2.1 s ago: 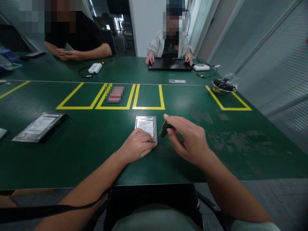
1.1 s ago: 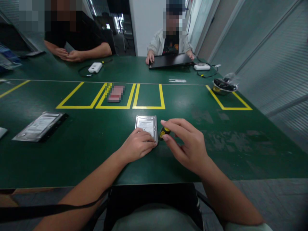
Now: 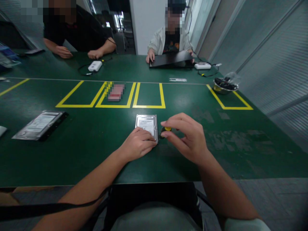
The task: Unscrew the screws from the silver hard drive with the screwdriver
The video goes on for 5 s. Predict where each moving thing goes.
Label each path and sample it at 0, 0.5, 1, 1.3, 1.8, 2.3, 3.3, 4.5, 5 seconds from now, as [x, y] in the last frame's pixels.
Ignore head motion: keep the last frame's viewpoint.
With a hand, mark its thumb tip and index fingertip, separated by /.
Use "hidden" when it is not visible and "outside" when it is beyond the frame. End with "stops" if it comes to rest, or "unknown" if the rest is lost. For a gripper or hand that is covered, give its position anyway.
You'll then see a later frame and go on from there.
right hand: [165, 134]/[161, 127] [163, 133]/[161, 124] [164, 132]/[162, 122] [162, 132]/[164, 125] [165, 130]/[162, 122] stops

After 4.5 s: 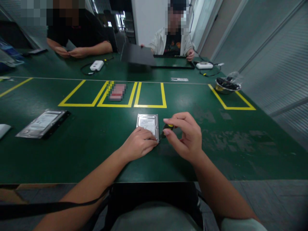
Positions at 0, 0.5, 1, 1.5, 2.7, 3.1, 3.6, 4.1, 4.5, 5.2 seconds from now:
left hand: [155, 145]/[158, 144] [155, 145]/[158, 145] [155, 145]/[157, 145] [155, 145]/[157, 144] [156, 143]/[155, 143] [158, 142]/[158, 136] [159, 142]/[162, 137] stops
right hand: [167, 131]/[163, 121] [169, 132]/[163, 121] [166, 133]/[163, 121] [163, 136]/[162, 123] [164, 135]/[165, 125] [167, 133]/[162, 123] [169, 133]/[162, 124] [168, 134]/[163, 124] [169, 135]/[164, 123] [166, 134]/[165, 121]

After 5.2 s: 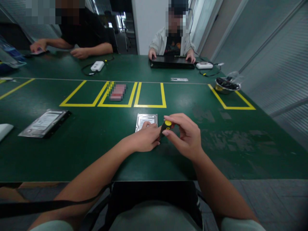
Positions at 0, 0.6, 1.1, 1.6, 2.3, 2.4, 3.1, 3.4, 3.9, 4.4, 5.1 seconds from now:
silver hard drive: [147, 128] [147, 128] [144, 127] [144, 127] [147, 128] [148, 127] [185, 132] [211, 135] [240, 138] [257, 143] [247, 118]
black and yellow screwdriver: [165, 128] [172, 120] [129, 127] [119, 125] [127, 125] [129, 124] [135, 122] [135, 121] [135, 124] stops
left hand: [159, 142]/[163, 138] [146, 123]/[143, 129] [129, 123]/[129, 131] [121, 124]/[114, 130] [128, 124]/[122, 129] [130, 124]/[124, 129] [140, 121]/[131, 122] [143, 118]/[136, 117] [186, 167]/[180, 162] [194, 174]/[185, 168] [191, 174]/[183, 168]
right hand: [165, 133]/[163, 120] [170, 128]/[175, 120] [140, 147]/[137, 141] [138, 139]/[144, 124] [133, 132]/[139, 116] [135, 132]/[140, 116] [176, 136]/[177, 122] [202, 139]/[202, 125] [235, 141]/[234, 128] [251, 144]/[264, 131] [242, 119]/[252, 111]

